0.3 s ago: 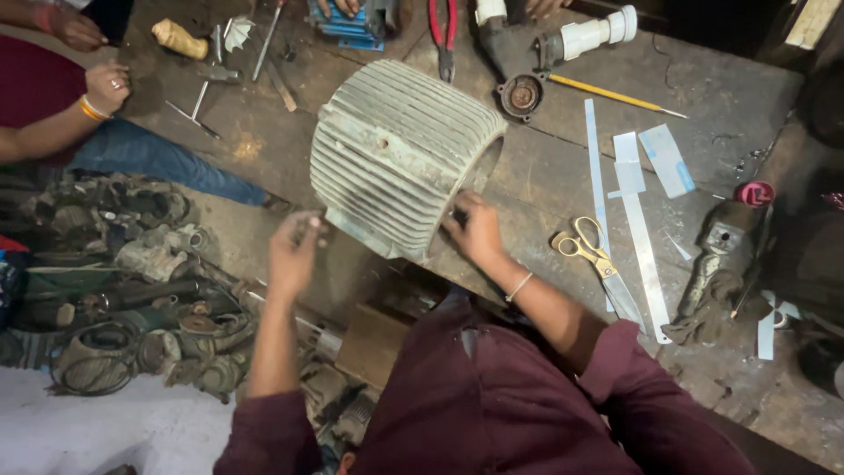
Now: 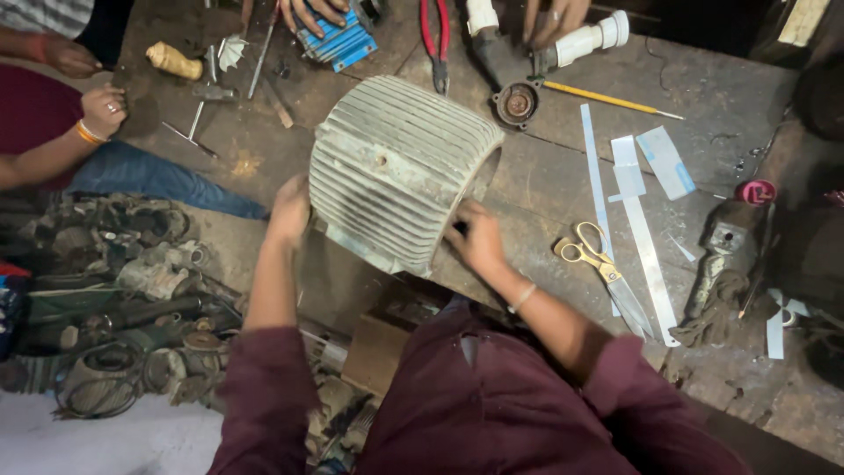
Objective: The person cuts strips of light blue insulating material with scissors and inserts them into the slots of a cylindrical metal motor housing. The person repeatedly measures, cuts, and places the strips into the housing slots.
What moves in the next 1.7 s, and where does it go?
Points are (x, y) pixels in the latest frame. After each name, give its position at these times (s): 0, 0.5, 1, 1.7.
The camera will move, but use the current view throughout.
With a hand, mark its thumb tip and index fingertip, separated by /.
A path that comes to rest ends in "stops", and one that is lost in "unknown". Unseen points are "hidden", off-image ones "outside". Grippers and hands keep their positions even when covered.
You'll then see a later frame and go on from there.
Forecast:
left hand: (316, 178)/(331, 177) (348, 192)/(357, 191) (351, 195)/(357, 193) (224, 257)/(232, 242)
right hand: (450, 231)/(454, 220) (456, 224)/(460, 208) (457, 228)/(457, 203) (688, 305)/(717, 272)

